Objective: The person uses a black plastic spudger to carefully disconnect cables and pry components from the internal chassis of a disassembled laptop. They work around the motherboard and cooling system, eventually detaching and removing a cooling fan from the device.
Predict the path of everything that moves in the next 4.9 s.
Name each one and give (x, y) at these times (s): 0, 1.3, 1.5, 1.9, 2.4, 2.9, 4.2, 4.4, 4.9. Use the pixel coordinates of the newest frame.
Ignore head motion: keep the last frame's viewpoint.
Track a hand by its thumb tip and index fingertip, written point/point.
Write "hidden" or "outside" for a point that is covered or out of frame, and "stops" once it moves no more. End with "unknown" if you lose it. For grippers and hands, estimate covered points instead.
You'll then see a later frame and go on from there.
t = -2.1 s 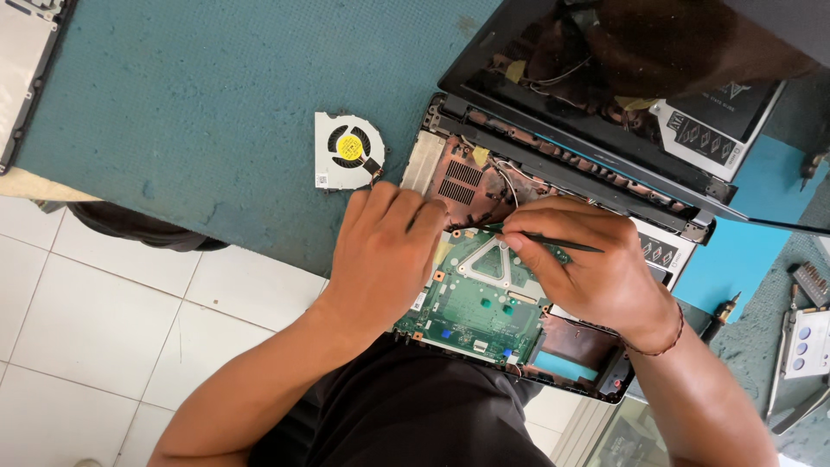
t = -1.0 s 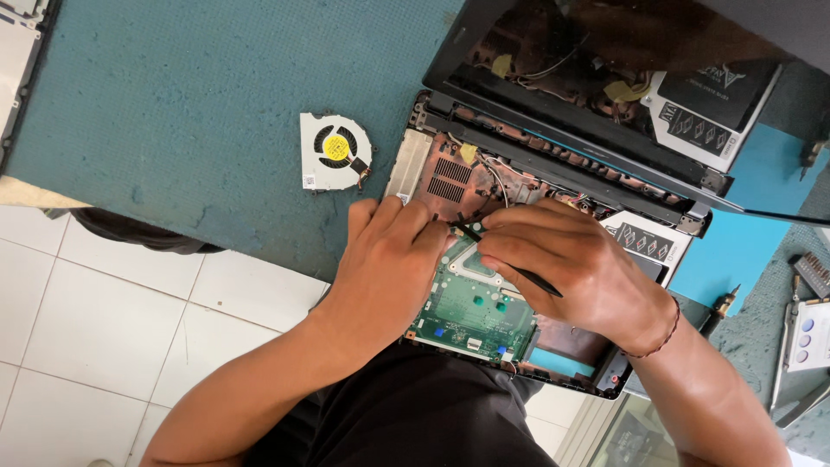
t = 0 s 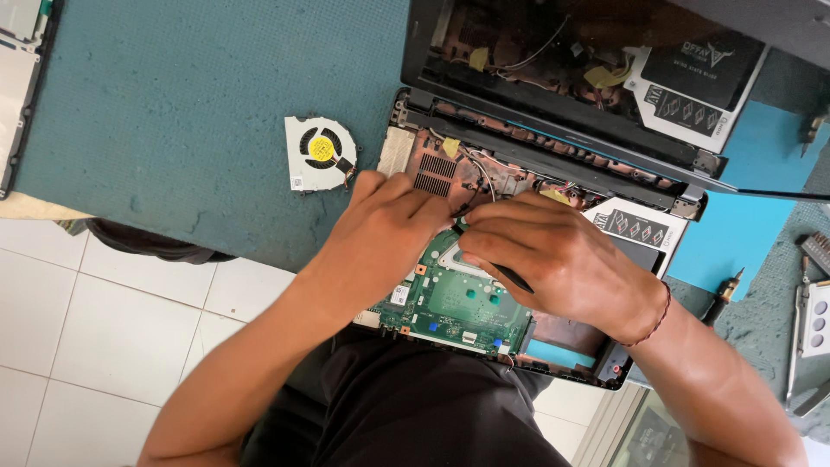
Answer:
black plastic spudger: (498, 266) (508, 219) (507, 213) (501, 214) (504, 216) (508, 249) (499, 240) (500, 233) (493, 222)
black and white antenna wires: (492, 191) (481, 186) (478, 181) (476, 178) (483, 181) (488, 182) (482, 184) stops
left hand: (430, 215)/(440, 219) (416, 222)/(423, 223) (421, 224)/(427, 219) (418, 223)/(416, 225) (410, 225)/(428, 217) (424, 218)/(436, 217) (407, 208)/(427, 215) (418, 205)/(410, 216) (424, 247)/(427, 236)
right hand: (466, 255)/(468, 249) (485, 224)/(479, 216) (480, 218)/(475, 213) (473, 218)/(471, 210) (475, 221)/(472, 216) (475, 251)/(471, 241) (469, 246)/(461, 238) (473, 240)/(464, 234) (467, 232)/(461, 227)

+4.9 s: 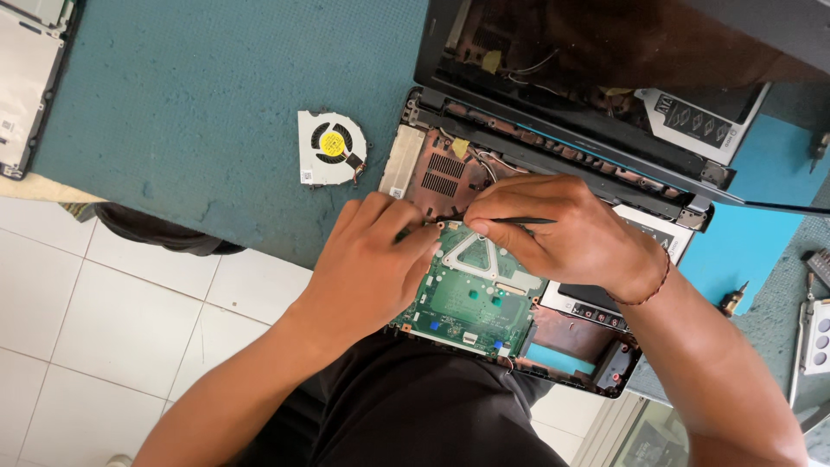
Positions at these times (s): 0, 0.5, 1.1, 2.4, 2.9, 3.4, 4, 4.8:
black plastic spudger: (501, 221) (490, 212) (738, 253) (586, 233) (576, 199) (582, 196) (572, 201) (571, 190)
black and white antenna wires: (492, 175) (487, 180) (487, 180) (515, 194) (512, 190) (511, 187) (511, 178) (514, 172)
left hand: (430, 244)/(434, 233) (375, 238)/(414, 221) (502, 256)/(494, 201) (470, 202)/(471, 195) (499, 220)/(469, 203) (470, 198)/(488, 185) (478, 198)/(468, 201) (466, 215)/(470, 226)
right hand: (474, 229)/(469, 224) (464, 218)/(463, 217) (703, 249)/(669, 258) (545, 220)/(541, 210) (547, 193)/(541, 190) (558, 189)/(554, 190) (542, 190)/(540, 185) (550, 174)/(542, 186)

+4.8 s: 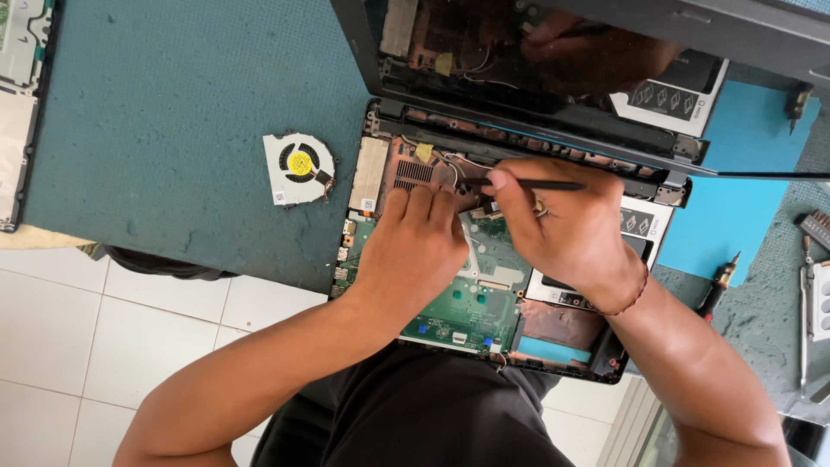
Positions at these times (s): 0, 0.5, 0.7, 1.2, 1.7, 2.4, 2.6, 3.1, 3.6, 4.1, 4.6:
black plastic spudger: (524, 183) (519, 177) (517, 178) (516, 185) (520, 185) (554, 172) (555, 172) (546, 180) (521, 204) (540, 193) (499, 209)
black and white antenna wires: (455, 174) (455, 171) (454, 171) (457, 170) (455, 179) (457, 179) (457, 181) (460, 179) (459, 189) (453, 199) (449, 195)
left hand: (434, 218)/(440, 228) (439, 198)/(449, 193) (443, 191)/(452, 194) (444, 195)/(447, 197) (434, 191)/(451, 184) (430, 212)/(446, 204) (429, 203)/(445, 201) (443, 206)/(455, 209) (419, 226)/(436, 227) (400, 227)/(413, 236) (403, 223)/(417, 229)
right hand: (500, 170)/(497, 182) (493, 161)/(486, 175) (496, 161)/(490, 175) (497, 169)/(488, 180) (495, 169)/(489, 180) (528, 162)/(516, 171) (531, 160)/(517, 170) (521, 167)/(508, 182) (497, 193)/(486, 201) (518, 181)/(505, 190) (477, 198)/(461, 203)

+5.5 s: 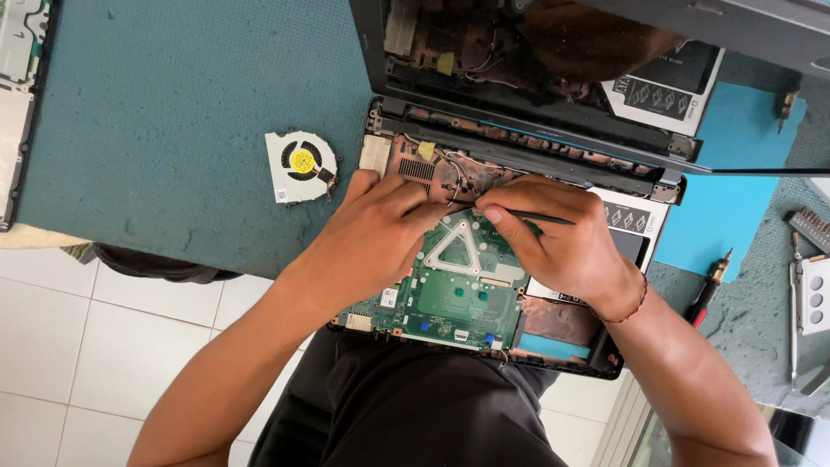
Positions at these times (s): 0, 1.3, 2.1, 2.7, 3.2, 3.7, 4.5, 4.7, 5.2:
black plastic spudger: (516, 213) (520, 202) (515, 210) (507, 208) (487, 205) (482, 216) (481, 222) (478, 227) (476, 226)
left hand: (426, 220)/(446, 216) (420, 219)/(437, 219) (415, 215)/(425, 219) (406, 216)/(420, 218) (398, 207)/(415, 209) (396, 208)/(403, 215) (399, 217)/(415, 220) (406, 214)/(412, 223) (411, 226)/(415, 238)
right hand: (488, 203)/(478, 203) (498, 190)/(489, 198) (493, 195)/(483, 202) (482, 194)/(471, 202) (460, 197)/(451, 202) (457, 207)/(447, 212) (453, 215)/(444, 217) (449, 221)/(440, 217) (449, 220)/(437, 220)

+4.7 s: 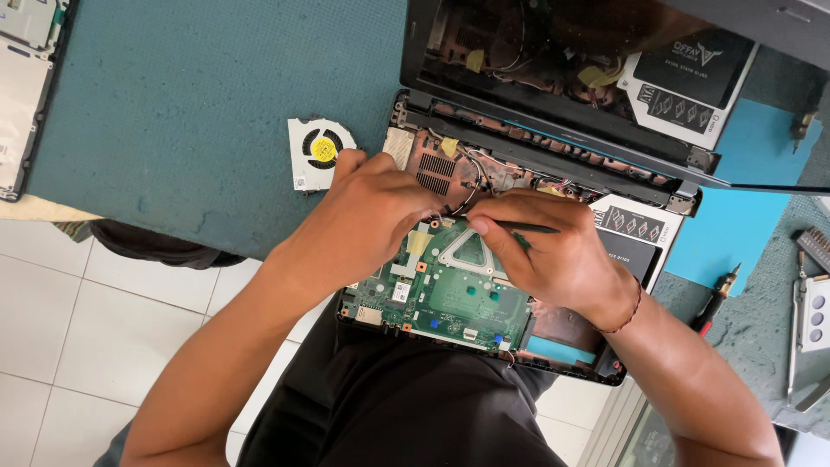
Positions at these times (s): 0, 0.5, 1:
left hand: (429, 208)/(434, 217) (434, 220)/(438, 232) (418, 245)/(424, 250)

